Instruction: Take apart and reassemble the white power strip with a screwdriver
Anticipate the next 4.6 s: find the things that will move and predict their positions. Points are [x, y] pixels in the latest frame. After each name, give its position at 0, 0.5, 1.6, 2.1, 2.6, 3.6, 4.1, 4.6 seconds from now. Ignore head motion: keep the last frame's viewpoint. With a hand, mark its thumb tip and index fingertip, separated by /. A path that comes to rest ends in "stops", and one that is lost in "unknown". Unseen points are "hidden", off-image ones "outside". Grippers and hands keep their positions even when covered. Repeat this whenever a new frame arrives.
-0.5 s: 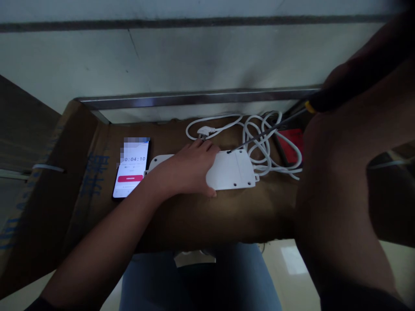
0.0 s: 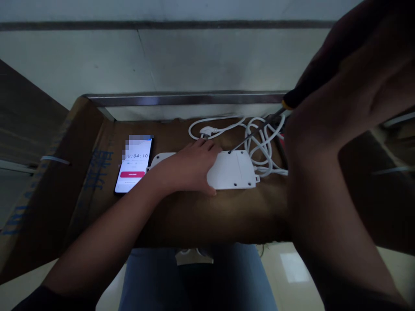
black and yellow screwdriver: hidden [318, 76] [292, 76] [290, 69] [285, 55] [286, 83] [251, 92] [247, 92]
left hand: [212, 192]/[219, 158] [222, 186]/[226, 143] unknown

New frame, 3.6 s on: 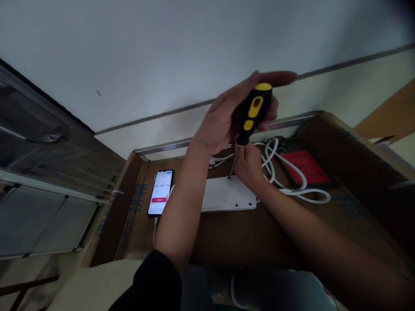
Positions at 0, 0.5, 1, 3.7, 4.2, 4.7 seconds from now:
black and yellow screwdriver: [245, 133] [231, 136] [229, 136] [226, 127] [230, 129] [232, 128]
left hand: [259, 40]/[290, 85] [232, 64]/[243, 100] [226, 72]/[238, 113] unknown
right hand: [239, 137]/[233, 148] [235, 139]/[233, 137] [233, 143]/[231, 138] stops

